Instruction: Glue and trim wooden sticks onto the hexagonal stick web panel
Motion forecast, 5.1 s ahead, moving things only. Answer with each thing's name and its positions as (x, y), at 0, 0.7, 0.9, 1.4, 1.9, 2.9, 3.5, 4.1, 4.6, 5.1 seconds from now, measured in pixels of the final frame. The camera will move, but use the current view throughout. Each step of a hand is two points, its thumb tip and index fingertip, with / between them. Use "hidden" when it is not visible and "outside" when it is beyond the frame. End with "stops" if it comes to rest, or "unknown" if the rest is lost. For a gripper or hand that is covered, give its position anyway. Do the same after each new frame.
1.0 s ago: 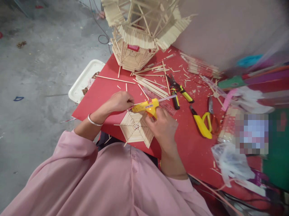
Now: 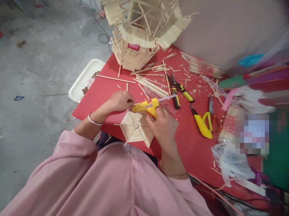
yellow hot glue gun: (148, 107) (150, 107) (149, 107) (148, 107) (150, 107) (156, 108) (164, 109) (168, 109) stops
right hand: (150, 114)/(152, 111) (151, 113)/(154, 110) (150, 113)/(153, 111) (150, 113)/(152, 111) (151, 114)/(153, 110) (156, 115)/(159, 112) (164, 116)/(167, 114) (167, 117)/(170, 116) stops

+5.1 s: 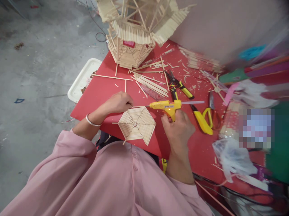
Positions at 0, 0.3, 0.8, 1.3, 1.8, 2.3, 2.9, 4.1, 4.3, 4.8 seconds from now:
yellow hot glue gun: (168, 106) (168, 106) (168, 106) (168, 106) (161, 107) (149, 108) (146, 108) (155, 108) (157, 108) (165, 108)
right hand: (166, 114)/(170, 112) (166, 114)/(170, 112) (166, 114)/(170, 112) (166, 114)/(170, 112) (160, 115)/(163, 114) (151, 114)/(152, 111) (149, 114)/(150, 110) (156, 115)/(157, 112) (158, 115)/(160, 112) (166, 115)/(167, 113)

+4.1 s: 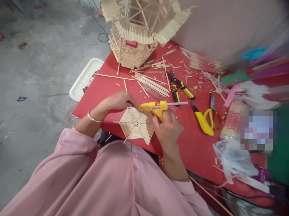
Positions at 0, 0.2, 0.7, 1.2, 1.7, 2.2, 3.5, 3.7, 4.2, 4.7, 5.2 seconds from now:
yellow hot glue gun: (156, 107) (158, 107) (166, 108) (168, 107) (169, 108) (155, 108) (183, 126) (183, 126) (190, 132) stops
hexagonal stick web panel: (136, 124) (136, 124) (136, 124) (136, 124) (136, 124) (136, 124) (136, 124) (136, 124) (136, 124) (136, 123) (131, 118)
left hand: (131, 104)/(136, 108) (131, 104)/(136, 109) (130, 105)/(136, 109) (130, 104)/(136, 109) (130, 105)/(136, 109) (130, 104)/(133, 108) (129, 89)/(131, 90) (125, 90)/(127, 92) (124, 104)/(126, 106) (122, 102)/(125, 102) (117, 99)/(118, 98)
right hand: (157, 115)/(158, 111) (159, 115)/(161, 112) (167, 115)/(168, 113) (168, 115)/(170, 113) (168, 115)/(170, 114) (154, 115)/(157, 115) (182, 134)/(182, 133) (185, 136)/(186, 133) (161, 116)/(154, 111) (156, 135)/(153, 140) (141, 144)/(135, 142)

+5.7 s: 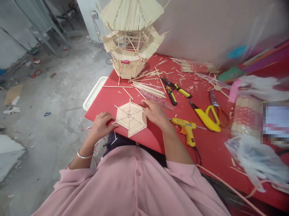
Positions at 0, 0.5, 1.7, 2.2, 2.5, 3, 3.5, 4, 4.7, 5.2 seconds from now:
long wooden stick: hidden hidden (143, 88) (140, 88) (136, 94) (131, 98) (126, 100) (126, 102) stops
left hand: (119, 122)/(115, 121) (112, 114)/(115, 115) (124, 84)/(128, 85) (129, 85)/(127, 79) (131, 90)/(130, 93) (129, 97)/(131, 99) (123, 98)/(124, 102) (122, 101)/(123, 102) stops
right hand: (147, 108)/(139, 103) (152, 113)/(145, 109) (157, 92)/(156, 92) (155, 91)/(152, 92) (148, 95)/(146, 95) (145, 99)/(142, 99) (145, 101)/(142, 99) (141, 104)/(138, 103) stops

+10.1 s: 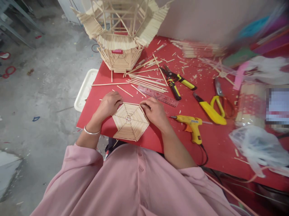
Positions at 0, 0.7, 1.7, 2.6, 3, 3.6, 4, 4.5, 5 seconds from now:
black and yellow cutting pliers: (174, 79) (174, 79) (192, 80) (152, 117) (153, 118) (154, 121) (156, 123) (174, 118) (170, 109)
long wooden stick: (124, 103) (125, 95) (145, 97) (151, 102) (154, 104) (157, 109) (153, 105) (143, 83) (144, 84)
left hand: (120, 100)/(121, 105) (120, 95)/(120, 97) (147, 102)/(140, 102) (149, 107)/(147, 108) (150, 109)/(150, 109) (155, 117)/(142, 123) (148, 110)/(146, 114) (146, 86)/(147, 84) (147, 87)/(146, 85)
right hand: (142, 105)/(138, 106) (184, 101)/(180, 99) (190, 79)/(182, 83) (149, 135)/(149, 114) (150, 134)/(151, 114) (152, 139)/(152, 123) (154, 144)/(150, 126) (178, 145)/(155, 119) (173, 123)/(156, 113)

